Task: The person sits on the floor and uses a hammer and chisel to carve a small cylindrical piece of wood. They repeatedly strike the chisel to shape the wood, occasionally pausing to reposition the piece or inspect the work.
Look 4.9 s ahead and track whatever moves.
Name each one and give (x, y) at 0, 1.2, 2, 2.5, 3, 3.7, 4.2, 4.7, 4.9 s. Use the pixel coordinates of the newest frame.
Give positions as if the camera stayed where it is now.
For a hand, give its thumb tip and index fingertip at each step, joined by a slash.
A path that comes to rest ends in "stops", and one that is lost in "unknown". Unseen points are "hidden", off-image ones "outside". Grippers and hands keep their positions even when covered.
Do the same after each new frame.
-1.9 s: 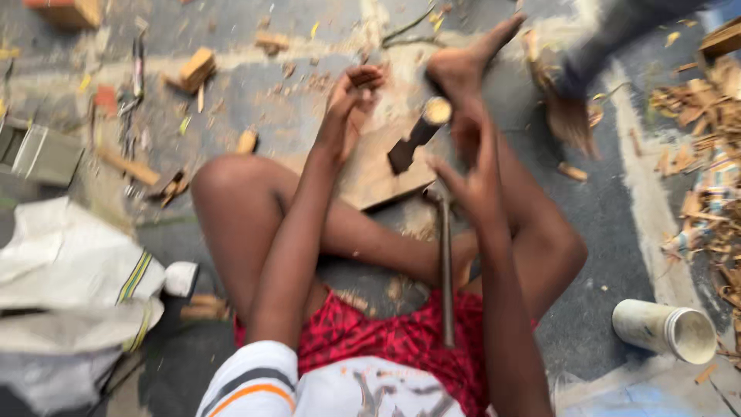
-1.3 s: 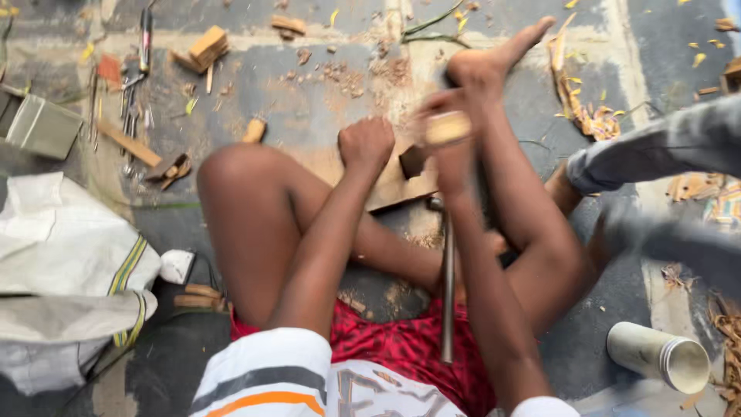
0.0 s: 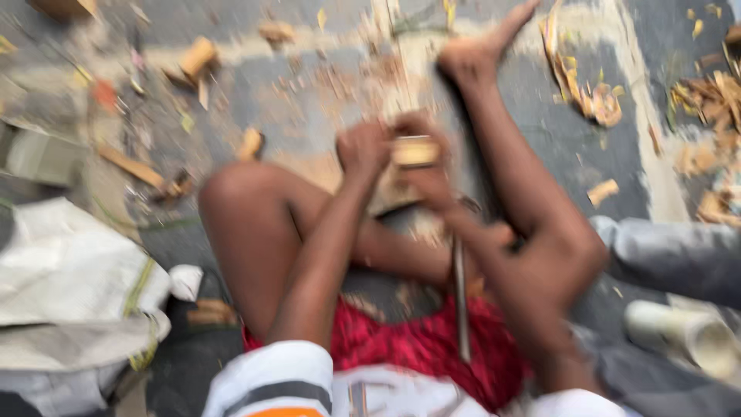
wide chisel with black handle: (413, 154) (384, 160) (470, 152) (422, 171) (432, 164) (480, 160) (684, 179) (528, 221) (333, 120)
wooden block with square hole: (376, 183) (372, 169) (381, 186) (380, 187) (375, 179) (379, 182) (380, 178) (391, 187) (391, 187)
left hand: (387, 128)/(384, 141) (393, 127)/(387, 146) (397, 127)/(388, 142) (396, 129)/(390, 145) (394, 129)/(386, 143) (398, 131)/(386, 143) (394, 118)/(390, 135) (447, 182)/(472, 133) (337, 112)/(362, 96)
right hand: (430, 144)/(445, 115) (501, 107)/(503, 103) (488, 114)/(508, 102) (425, 142)/(447, 126) (438, 154)/(453, 136) (521, 120)/(526, 118) outside (467, 200)/(541, 156) (440, 219)/(479, 177)

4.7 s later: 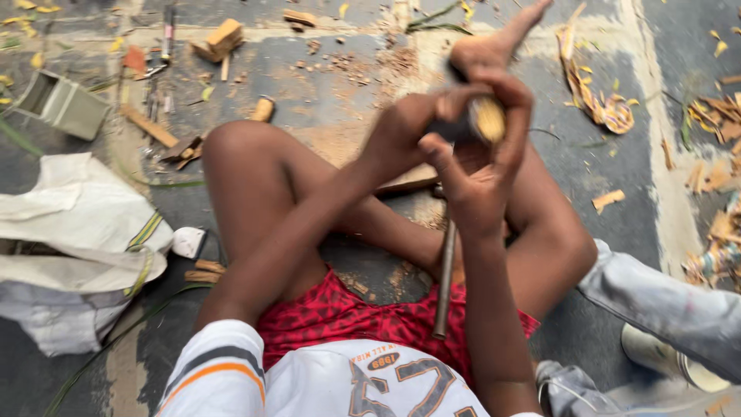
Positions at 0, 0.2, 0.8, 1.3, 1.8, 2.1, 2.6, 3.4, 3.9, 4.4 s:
claw hammer: (447, 261) (447, 261) (461, 259) (499, 266) (460, 274) (445, 278) (450, 268) (452, 267) (451, 272) (472, 255)
wide chisel with black handle: (465, 122) (329, 77) (262, 94) (261, 104) stops
narrow chisel with wooden handle: (263, 111) (263, 111) (263, 111) (263, 111) outside (427, 71) (438, 91) (453, 108) (455, 105) (459, 117)
left hand: (437, 142)/(459, 91) (341, 84)/(365, 69) (253, 114)/(254, 86) (293, 139)/(283, 104) outside (453, 29)/(446, 34) (473, 54)/(457, 72) (497, 83)/(474, 89) (496, 92)/(477, 98) (498, 101)/(474, 111)
right hand: (437, 137)/(503, 88) (431, 180)/(469, 139) (456, 256)/(463, 248) (489, 275)/(484, 259) (449, 277)/(451, 269) (434, 277)/(437, 271) (439, 271)/(441, 264) (439, 272)/(441, 265) (438, 272)/(441, 265) (459, 262)/(469, 235)

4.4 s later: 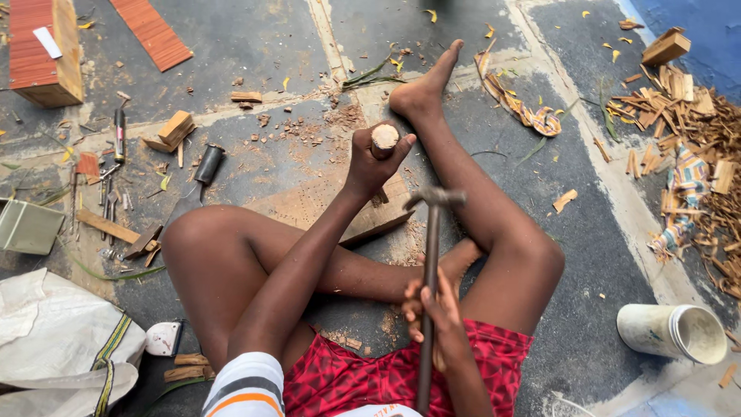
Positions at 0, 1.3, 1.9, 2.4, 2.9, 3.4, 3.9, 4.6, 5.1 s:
claw hammer: (430, 284) (468, 244) (477, 242) (459, 258) (460, 254) (444, 250) (482, 243) (622, 228) (572, 215)
narrow chisel with wooden handle: (382, 160) (369, 146) (392, 160) (388, 159) (388, 158) (385, 157) (396, 165) (386, 158) (385, 158)
left hand: (414, 140)/(397, 152) (402, 125)/(383, 146) (430, 165)/(406, 164) (421, 154)/(405, 161) (415, 151)/(398, 159) (414, 156)/(398, 158) (418, 166)/(406, 164) (411, 155)/(399, 159) (408, 149)/(396, 157)
right hand: (420, 294)/(424, 265) (462, 281)/(446, 283) (470, 282)/(454, 288) (454, 299)/(438, 304) (452, 297)/(436, 301) (445, 295)/(432, 299) (475, 292)/(465, 296) (499, 302)/(489, 285) (487, 279)/(479, 275)

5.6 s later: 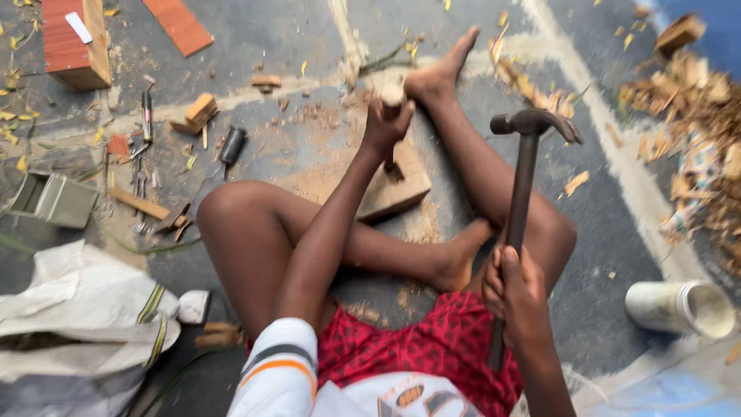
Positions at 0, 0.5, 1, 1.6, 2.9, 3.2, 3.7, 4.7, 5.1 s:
claw hammer: (518, 220) (483, 274) (468, 273) (465, 272) (454, 273) (461, 270) (438, 212) (473, 223) (489, 278)
narrow chisel with wooden handle: (391, 125) (397, 152) (392, 127) (354, 129) (397, 130) (396, 135) (397, 136) (397, 133) (445, 164)
wooden block with square hole: (353, 190) (353, 190) (353, 190) (353, 190) (353, 190) (353, 190) (353, 190) (353, 190) (406, 193)
left hand: (415, 106)/(409, 113) (424, 148)/(408, 153) (411, 106)/(404, 115) (351, 74)/(348, 88) (422, 112)/(408, 123) (421, 117)/(409, 127) (431, 131)/(424, 129) (423, 125)/(416, 124) (475, 155)/(456, 153)
right hand: (509, 249)/(497, 265) (477, 295)/(470, 310) (461, 288)/(454, 301) (459, 287)/(452, 300) (448, 284)/(445, 296) (455, 283)/(451, 294) (443, 233)/(438, 237) (478, 249)/(471, 249) (481, 300)/(472, 309)

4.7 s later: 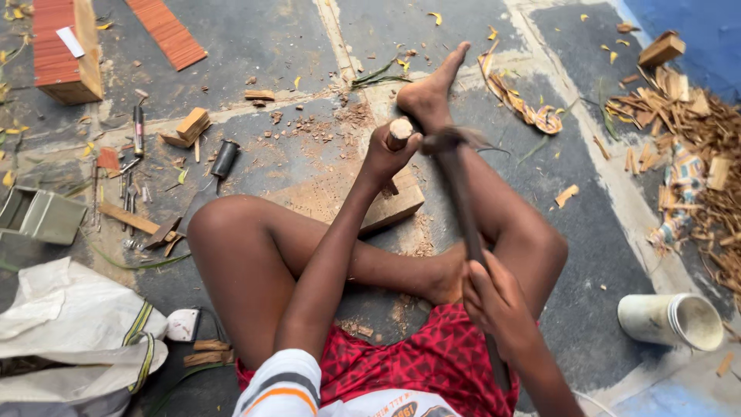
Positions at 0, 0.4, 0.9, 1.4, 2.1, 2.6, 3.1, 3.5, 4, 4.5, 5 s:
claw hammer: (471, 237) (489, 290) (481, 298) (468, 286) (465, 278) (470, 287) (470, 281) (469, 279) (511, 176) (437, 84) (438, 42)
narrow chisel with wooden handle: (395, 147) (443, 178) (401, 143) (374, 156) (384, 135) (382, 138) (386, 142) stops
wooden block with square hole: (347, 200) (405, 206) (357, 203) stops
left hand: (421, 139)/(414, 138) (472, 169)/(454, 167) (437, 107)/(425, 111) (381, 94)/(379, 106) (408, 110)/(404, 95) (400, 99)/(387, 93) (402, 99)/(388, 96) (415, 110)/(399, 108) (401, 94)/(392, 118) stops
right hand: (477, 264)/(469, 264) (480, 313)/(471, 322) (473, 312)/(468, 322) (464, 310)/(458, 320) (460, 299)/(455, 311) (465, 300)/(459, 311) (463, 302)/(457, 310) (460, 300)/(457, 306) (483, 220)/(493, 217) (452, 121)/(464, 119) (460, 78)/(484, 71)

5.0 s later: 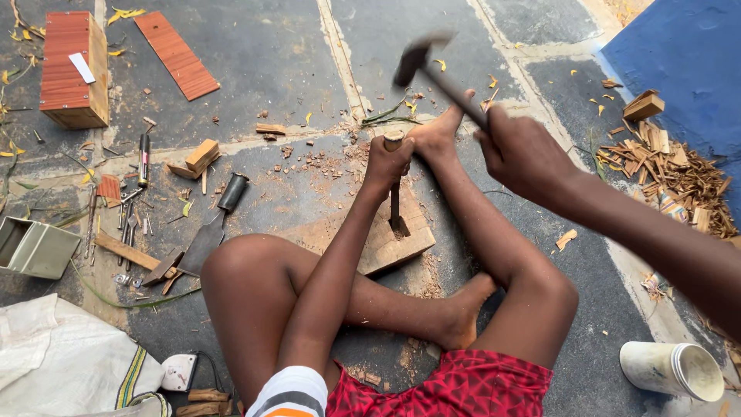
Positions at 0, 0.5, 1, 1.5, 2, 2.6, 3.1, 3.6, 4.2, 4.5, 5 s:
claw hammer: (457, 98) (455, 125) (489, 74) (535, 116) (534, 183) (490, 318) (481, 324) (483, 325) (482, 279) (680, 303) (685, 265)
narrow chisel with wooden handle: (395, 185) (391, 187) (391, 184) (391, 181) (418, 201) (387, 191) (423, 276) (413, 209) (416, 207) stops
left hand: (413, 141)/(404, 159) (411, 144)/(402, 159) (411, 148)/(403, 162) (411, 143)/(403, 155) (440, 187)/(430, 193) (406, 163)/(400, 170) (459, 313)/(459, 301) (443, 209)/(423, 209) (442, 208)/(430, 205) (443, 207)/(426, 201) (442, 206)/(431, 199)
right hand: (477, 132)/(498, 127) (431, 107)/(465, 89) (412, 124)/(462, 92) (412, 104)/(462, 79) (517, 189)/(520, 203) (482, 317)/(480, 325) (472, 317)/(470, 325) (474, 319)/(472, 326) (481, 289)/(477, 292) (659, 292)/(618, 286) (650, 276)/(624, 283)

